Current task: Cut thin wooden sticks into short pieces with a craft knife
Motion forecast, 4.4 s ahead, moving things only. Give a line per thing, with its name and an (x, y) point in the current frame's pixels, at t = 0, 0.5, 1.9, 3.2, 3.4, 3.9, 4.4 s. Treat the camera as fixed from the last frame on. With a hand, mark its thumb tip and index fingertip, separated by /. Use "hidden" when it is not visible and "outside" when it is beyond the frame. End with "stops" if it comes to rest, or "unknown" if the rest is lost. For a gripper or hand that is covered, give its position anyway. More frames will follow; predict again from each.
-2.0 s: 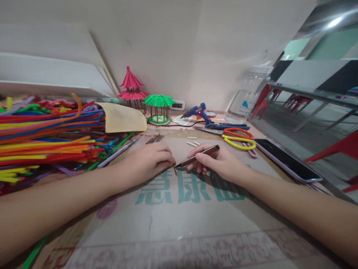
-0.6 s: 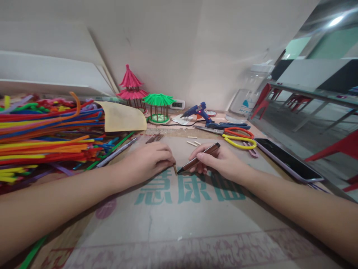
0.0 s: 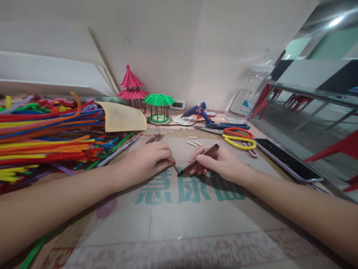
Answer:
left hand: (171, 162)/(172, 166) (172, 162)/(173, 166) (178, 176)/(174, 163) (174, 169)/(181, 166) (176, 172)/(185, 166) (176, 169)/(180, 163) (175, 168)/(178, 167)
right hand: (191, 157)/(191, 163) (192, 155)/(192, 161) (193, 152)/(191, 156) stops

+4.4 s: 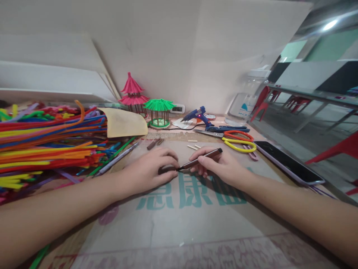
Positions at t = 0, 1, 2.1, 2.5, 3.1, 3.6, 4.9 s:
left hand: (177, 173)/(179, 171) (174, 171)/(178, 166) (170, 170)/(182, 168) (174, 168)/(182, 169) stops
right hand: (193, 160)/(191, 162) (197, 149)/(190, 156) (193, 158)/(192, 162) (191, 162)/(188, 162) (190, 162)/(185, 162) stops

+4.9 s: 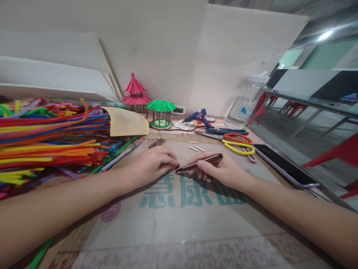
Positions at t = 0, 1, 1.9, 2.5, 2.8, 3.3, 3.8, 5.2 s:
brown marker pen: (200, 163) (199, 163) (199, 160) (198, 160) (203, 155) (205, 152) (211, 142) (203, 142)
short wooden stick, colored brown: (176, 170) (176, 170) (175, 168) (176, 168) (171, 154) (166, 146) stops
left hand: (176, 165)/(179, 168) (175, 165)/(179, 169) (176, 173)/(184, 157) (176, 173)/(184, 158) (170, 160)/(175, 149) (149, 136)/(154, 134) (148, 141)/(154, 144) (168, 154)/(172, 158)
right hand: (192, 165)/(187, 167) (191, 164)/(187, 166) (191, 163)/(186, 163) (192, 163)/(185, 162) (195, 155)/(190, 156) (199, 154)/(191, 154) (205, 150)/(200, 149) (197, 157)/(196, 151)

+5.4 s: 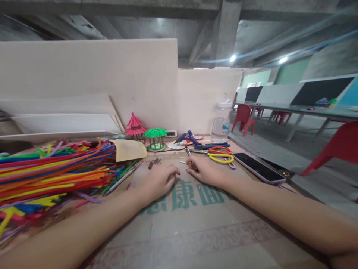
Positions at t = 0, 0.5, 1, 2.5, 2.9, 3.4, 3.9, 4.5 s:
brown marker pen: (190, 158) (190, 164) (188, 164) (186, 173) (185, 170) (185, 170) (193, 168) (195, 174)
short pale wooden stick: (183, 163) (183, 172) (182, 182) (176, 181) (174, 180) stops
left hand: (172, 174)/(178, 174) (172, 177)/(178, 178) (174, 179)/(178, 178) (181, 188)/(173, 185) (183, 190)/(173, 183) (176, 187)/(174, 182) (176, 185)/(175, 178) (178, 184)/(175, 178)
right hand: (189, 170)/(187, 165) (188, 177)/(186, 172) (188, 177)/(186, 175) (186, 186)/(182, 185) (186, 183)/(181, 182) (186, 183)/(180, 182) (187, 173)/(181, 167) (186, 178)/(188, 175)

